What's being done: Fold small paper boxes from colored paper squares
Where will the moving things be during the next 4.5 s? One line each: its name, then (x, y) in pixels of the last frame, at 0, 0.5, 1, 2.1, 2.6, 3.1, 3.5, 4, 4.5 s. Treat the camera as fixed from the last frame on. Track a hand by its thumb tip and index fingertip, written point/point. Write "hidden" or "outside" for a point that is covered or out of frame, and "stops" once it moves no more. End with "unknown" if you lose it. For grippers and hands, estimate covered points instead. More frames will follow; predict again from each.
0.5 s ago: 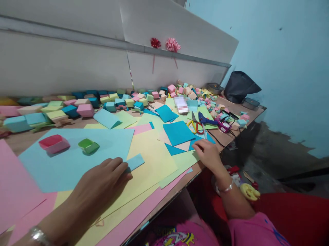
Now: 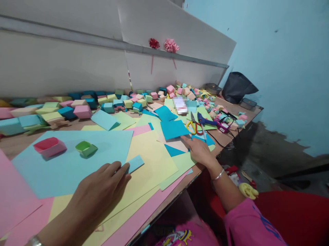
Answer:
large teal paper sheet: (174, 129) (174, 129) (156, 122) (166, 126) (165, 127) stops
small teal paper square: (165, 113) (165, 113) hidden hidden hidden (143, 118) (143, 123) stops
silver craft knife: hidden hidden hidden hidden hidden hidden hidden (183, 122) (164, 157)
left hand: (128, 175)/(130, 168) (127, 176)/(129, 170) (126, 176)/(128, 172) (125, 177)/(127, 173) (126, 177)/(127, 174) (126, 178)/(127, 174) (126, 177)/(128, 172) (128, 176)/(128, 167) (127, 177)/(127, 173)
right hand: (192, 145)/(183, 137) (177, 145)/(181, 145) (152, 107)/(149, 107) (159, 114)/(158, 110) unknown

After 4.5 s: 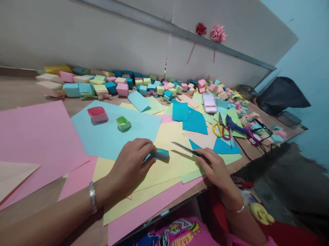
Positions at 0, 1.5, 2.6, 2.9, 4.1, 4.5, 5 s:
light blue folded paper strip: (160, 154) (162, 154) (163, 155) (168, 157) (167, 158) (164, 160) (164, 159)
silver craft knife: (188, 150) (178, 160) (170, 165) (176, 164) (175, 166) (173, 168) (162, 174)
left hand: (154, 157)/(155, 154) (160, 161)/(168, 156) (160, 160)/(169, 155) (163, 161)/(167, 160) (158, 169)/(166, 162) (154, 173)/(165, 163) (154, 173)/(165, 163)
right hand: (200, 158)/(194, 153) (193, 166)/(181, 159) (183, 172)/(173, 165) (190, 166)/(179, 163) (187, 169)/(178, 166) (186, 173)/(177, 169) (175, 178)/(167, 177)

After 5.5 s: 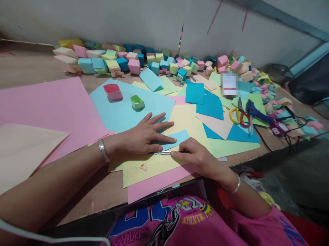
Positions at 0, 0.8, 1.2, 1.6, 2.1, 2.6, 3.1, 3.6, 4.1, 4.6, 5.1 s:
silver craft knife: (168, 153) (209, 133) (204, 135) (202, 135) (209, 138) (202, 145) (201, 146) (202, 144) (202, 145) (204, 142) (198, 144)
left hand: (163, 150)/(175, 142) (170, 146)/(177, 132) (166, 139)/(176, 130) (163, 132)/(172, 128) (164, 135)/(173, 137) (169, 142)/(179, 146) (170, 146)/(179, 147) (172, 153)/(180, 154) (169, 159)/(178, 159) (169, 162)/(179, 159) (169, 165)/(178, 161)
right hand: (181, 158)/(173, 156) (217, 147)/(212, 133) (216, 146)/(210, 134) (218, 146)/(211, 135) (227, 150)/(221, 137) (221, 155)/(212, 145) (219, 155)/(210, 147) (214, 153)/(207, 146) (213, 153)/(208, 146) (214, 151)/(208, 144) (209, 152)/(202, 145)

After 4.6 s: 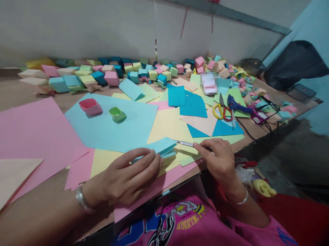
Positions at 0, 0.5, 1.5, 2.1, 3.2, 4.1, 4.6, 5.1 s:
light blue folded paper strip: (160, 148) (160, 150) (159, 138) (159, 138) (163, 145) (162, 146) stops
silver craft knife: (189, 144) (184, 147) (194, 144) (188, 147) (185, 146) (180, 144) (178, 141) (180, 130)
left hand: (151, 171)/(162, 167) (152, 175)/(162, 169) (143, 148)/(154, 145) (145, 149)/(155, 148) (160, 161)/(167, 149) (158, 161)/(167, 149) (158, 162)/(168, 149) (159, 158)/(167, 142)
right hand: (200, 151)/(193, 145) (195, 153)/(188, 147) (211, 154)/(202, 146) (202, 156)/(195, 150) (198, 151)/(191, 146) (190, 150)/(184, 145) (190, 146)/(183, 142) (191, 137)/(185, 131)

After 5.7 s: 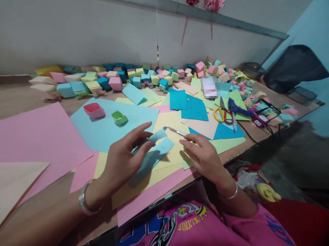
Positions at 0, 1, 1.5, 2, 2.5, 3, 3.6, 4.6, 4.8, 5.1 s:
light blue folded paper strip: (153, 139) (143, 138) (150, 154) (148, 154) (150, 156) (149, 154) (147, 155) (150, 158) (152, 160) (153, 164)
silver craft knife: (179, 133) (188, 138) stops
scissors with yellow and red handles: (223, 112) (223, 112) (223, 112) (223, 112) (223, 112) (223, 112) (222, 110) (208, 156) (198, 159) (191, 160)
left hand: (153, 143)/(152, 125) (143, 137)/(144, 131) (154, 144)/(155, 140) (152, 142)/(153, 141) (154, 145)/(150, 151) (156, 144)/(152, 145) (156, 146)/(153, 147) (153, 150)/(155, 150) (154, 151)/(157, 152) (156, 155)/(160, 155)
right hand: (188, 149)/(179, 143) (165, 147)/(166, 151) (165, 132)/(166, 135) (159, 136)/(161, 137) (161, 137)/(159, 140) (234, 116)/(234, 117) (221, 118)/(225, 113) (216, 167)/(205, 146) (205, 169)/(193, 151) (199, 172)/(187, 152)

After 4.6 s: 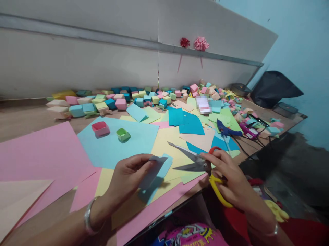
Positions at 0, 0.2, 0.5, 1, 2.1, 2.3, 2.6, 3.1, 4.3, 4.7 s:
light blue folded paper strip: (153, 172) (154, 173) (156, 177) (154, 184) (156, 189) (155, 190) (155, 187) (151, 179) (150, 184) (151, 184)
scissors with yellow and red handles: (205, 167) (197, 171) (191, 172) (188, 174) (182, 165) (182, 164) (181, 164) (193, 180) (187, 178) (187, 178)
left hand: (156, 163)/(157, 163) (156, 164)/(159, 165) (158, 167)/(162, 168) (159, 169)/(163, 170) (166, 174)/(166, 179) (166, 173)/(166, 180) (162, 170)/(165, 173) (159, 164)/(161, 166) (160, 167)/(164, 169) (161, 167)/(164, 168)
right hand: (214, 179)/(202, 157) (204, 182)/(192, 163) (199, 184)/(187, 165) (197, 185)/(184, 165) (172, 174)/(171, 156) (171, 176)/(171, 157) (174, 176)/(172, 158) (204, 194)/(189, 171) (193, 190)/(181, 169) (192, 190)/(181, 169)

